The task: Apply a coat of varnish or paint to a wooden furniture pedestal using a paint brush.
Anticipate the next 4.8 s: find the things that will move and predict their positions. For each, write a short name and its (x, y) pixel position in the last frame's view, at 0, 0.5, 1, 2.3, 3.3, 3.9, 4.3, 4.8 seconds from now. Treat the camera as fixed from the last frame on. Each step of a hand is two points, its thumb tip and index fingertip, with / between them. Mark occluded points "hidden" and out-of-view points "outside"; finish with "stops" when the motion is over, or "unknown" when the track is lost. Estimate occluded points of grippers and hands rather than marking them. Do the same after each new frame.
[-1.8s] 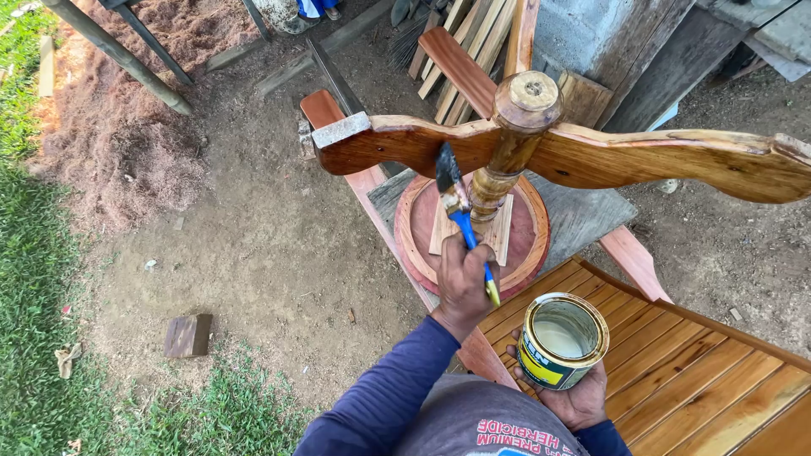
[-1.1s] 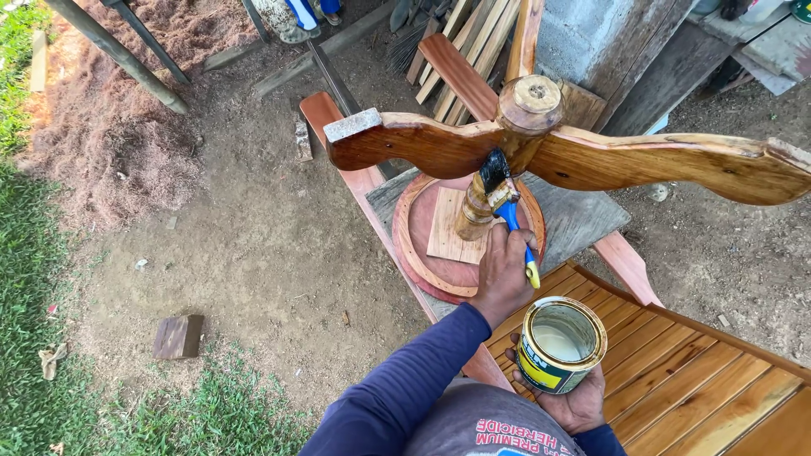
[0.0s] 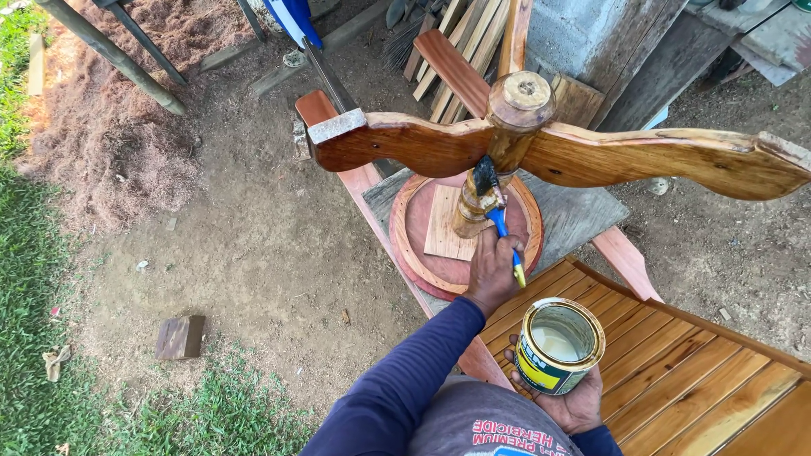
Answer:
blue-handled paint brush: (497, 217) (492, 216) (480, 225) (495, 205) (481, 207) (483, 223) (472, 233) (468, 228)
left hand: (519, 253)/(516, 242) (513, 254)/(509, 241) (497, 262)/(493, 254) (511, 246)/(509, 237) (502, 247)/(498, 242) (504, 261)/(501, 254) (497, 266)/(491, 262) (496, 263)/(485, 256)

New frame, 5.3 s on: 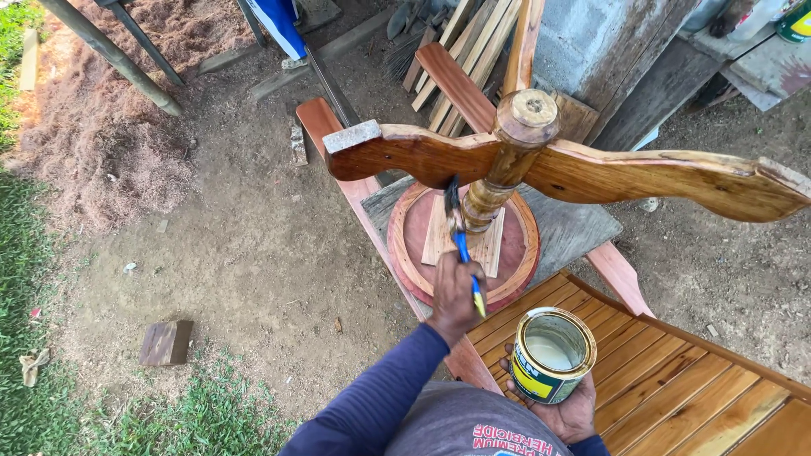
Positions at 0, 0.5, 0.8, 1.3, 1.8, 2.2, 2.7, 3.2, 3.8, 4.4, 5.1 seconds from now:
blue-handled paint brush: (460, 238) (454, 222) (490, 215) (449, 233) (418, 210) (364, 244) (246, 212) (247, 220) (243, 190) (280, 209) (302, 264)
open varnish can: (551, 356) (546, 357) (538, 354) (528, 353) (523, 351) (514, 345) (468, 325) (493, 306) (514, 352) (446, 394) (376, 406)
left hand: (492, 276)/(475, 268) (474, 260)/(472, 253) (499, 260)/(499, 249) (470, 270)/(466, 271) (434, 255)/(430, 253) (394, 282)/(378, 292) (277, 256)/(258, 265) (213, 254)/(229, 235) (199, 193)/(214, 189) (239, 204)/(255, 202) (280, 264)/(293, 267)
right hand: (590, 354)/(531, 335) (580, 352)/(522, 337) (570, 349)/(517, 336) (559, 347)/(507, 334) (556, 349)/(508, 332) (545, 343)/(495, 328) (496, 323)/(449, 307) (520, 304)/(472, 286) (547, 355)/(499, 324) (479, 414)/(439, 362) (389, 422)/(380, 378)

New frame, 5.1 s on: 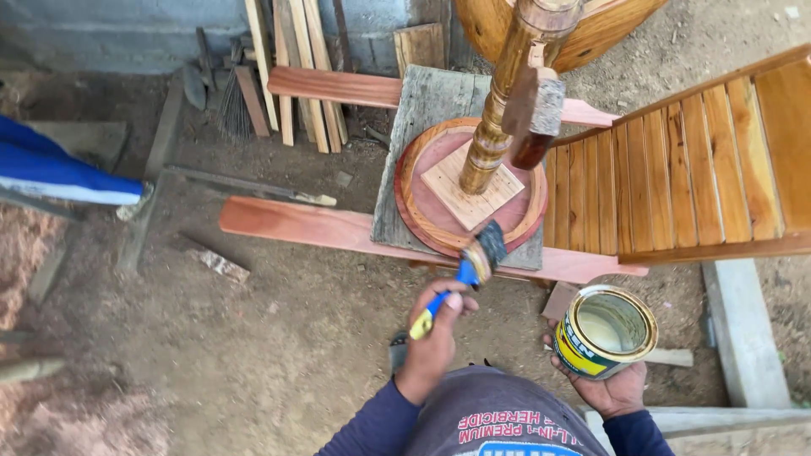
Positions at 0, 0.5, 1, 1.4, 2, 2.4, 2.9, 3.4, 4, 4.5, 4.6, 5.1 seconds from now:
blue-handled paint brush: (465, 275) (445, 300) (447, 311) (447, 333) (446, 342) (445, 339) (444, 294) (458, 285) (447, 236) (472, 186) stops
open varnish can: (603, 333) (502, 324) (474, 329) (473, 347) (462, 356) (461, 352) (484, 325) (522, 287) (520, 271) (539, 284) (543, 285) (542, 292)
left hand: (449, 294)/(455, 288) (416, 320)/(425, 298) (437, 337)/(447, 318) (427, 376)/(447, 350) (438, 363)/(453, 338) (435, 359)/(449, 336) (428, 305)/(434, 291) (421, 282)/(436, 293) (417, 256)/(432, 245) (438, 204)/(459, 202) stops
right hand: (633, 329)/(574, 313) (542, 321)/(498, 299) (514, 322)/(480, 305) (501, 318)/(461, 305) (489, 321)/(456, 315) (492, 321)/(457, 313) (522, 309)/(484, 298) (559, 272)/(513, 265) (562, 256)/(517, 248) (585, 275)/(548, 262) (590, 279)/(553, 266) (586, 285)/(553, 273)

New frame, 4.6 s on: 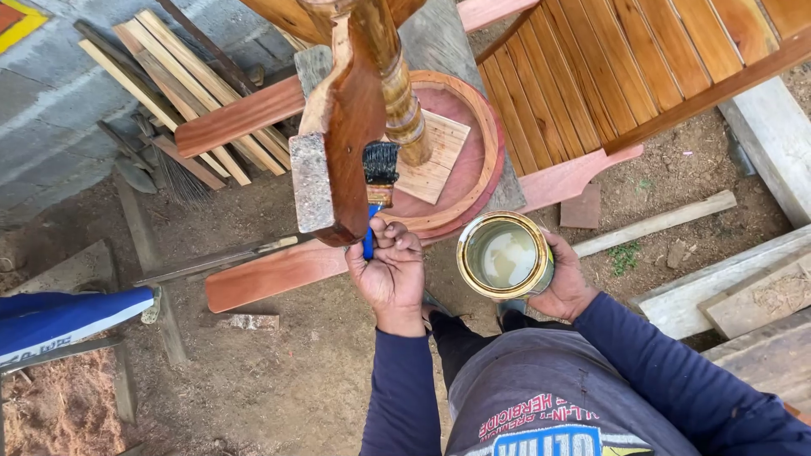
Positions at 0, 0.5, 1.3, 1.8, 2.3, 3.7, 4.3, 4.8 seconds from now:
blue-handled paint brush: (375, 205) (375, 208) (406, 263) (434, 201) (418, 171) (419, 206) (381, 223) (380, 204)
open varnish can: (504, 257) (507, 264) (536, 256) (549, 241) (563, 260) (560, 262) (550, 273) (527, 272)
left hand: (354, 243)/(370, 225) (353, 243)/(370, 229) (374, 299)/(384, 285) (412, 244)/(411, 219) (407, 216)/(401, 192) (396, 249)/(404, 225) (368, 258)/(376, 243) (368, 262)/(370, 233)
right hand: (546, 232)/(507, 232) (545, 238)/(510, 239) (561, 225)/(508, 235) (560, 208)/(504, 229) (578, 233)/(519, 254) (580, 237)/(526, 253) (583, 245)/(526, 253) (561, 245)/(508, 252)

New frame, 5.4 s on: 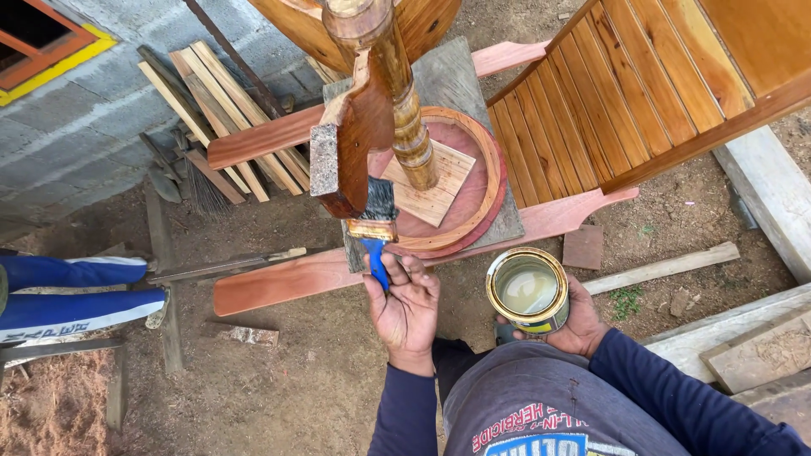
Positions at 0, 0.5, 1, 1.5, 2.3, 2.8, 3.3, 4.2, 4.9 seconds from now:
blue-handled paint brush: (373, 238) (355, 281) (366, 267) (408, 276) (428, 290) (437, 268) (421, 207) (389, 214) (408, 201)
open varnish can: (528, 291) (527, 290) (520, 289) (526, 292) (537, 291) (546, 287) (550, 287) (544, 286) (553, 283)
left hand: (363, 278)/(366, 257) (344, 313)/(349, 292) (355, 299)/(361, 279) (379, 328)/(382, 299) (450, 343)/(421, 311) (465, 273)/(478, 265) (446, 206)/(461, 203) (414, 224)/(422, 229) (425, 214)/(426, 225)
right hand: (564, 268)/(512, 274) (560, 266)/(509, 272) (550, 265)/(502, 272) (558, 267)/(508, 273) (561, 267)/(511, 278) (574, 266)/(521, 275) (575, 268)/(522, 272) (572, 267)/(520, 276) (584, 263)/(527, 270)

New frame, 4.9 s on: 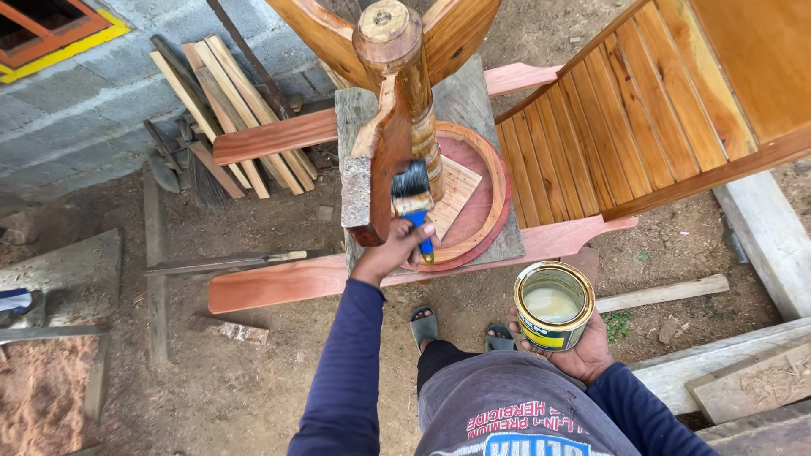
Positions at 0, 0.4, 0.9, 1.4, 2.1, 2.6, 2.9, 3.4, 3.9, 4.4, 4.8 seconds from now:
blue-handled paint brush: (414, 213) (419, 215) (465, 194) (467, 267) (440, 191) (471, 251) (470, 258) (456, 226) (452, 252) (441, 344) (384, 210)
open varnish can: (553, 307) (553, 310) (553, 332) (533, 335) (531, 334) (538, 348) (526, 340) (510, 334) (536, 353) (538, 335) (524, 334)
left hand: (431, 228)/(430, 238) (438, 234)/(438, 234) (461, 219)/(454, 221) (445, 290)/(447, 276) (439, 215)/(434, 218) (471, 283)/(479, 281) (455, 274)/(459, 259) (454, 249)/(445, 259) (442, 280)/(435, 281) (405, 342)/(438, 322) (360, 221)/(366, 202)
right hand: (584, 289)/(528, 291) (581, 295)/(526, 293) (567, 326)/(522, 312) (547, 332)/(507, 313) (546, 332)/(503, 311) (557, 346)/(512, 326) (541, 339)/(503, 314) (531, 336)/(495, 302) (554, 363)/(530, 327) (550, 347)/(519, 314) (547, 342)/(507, 306)

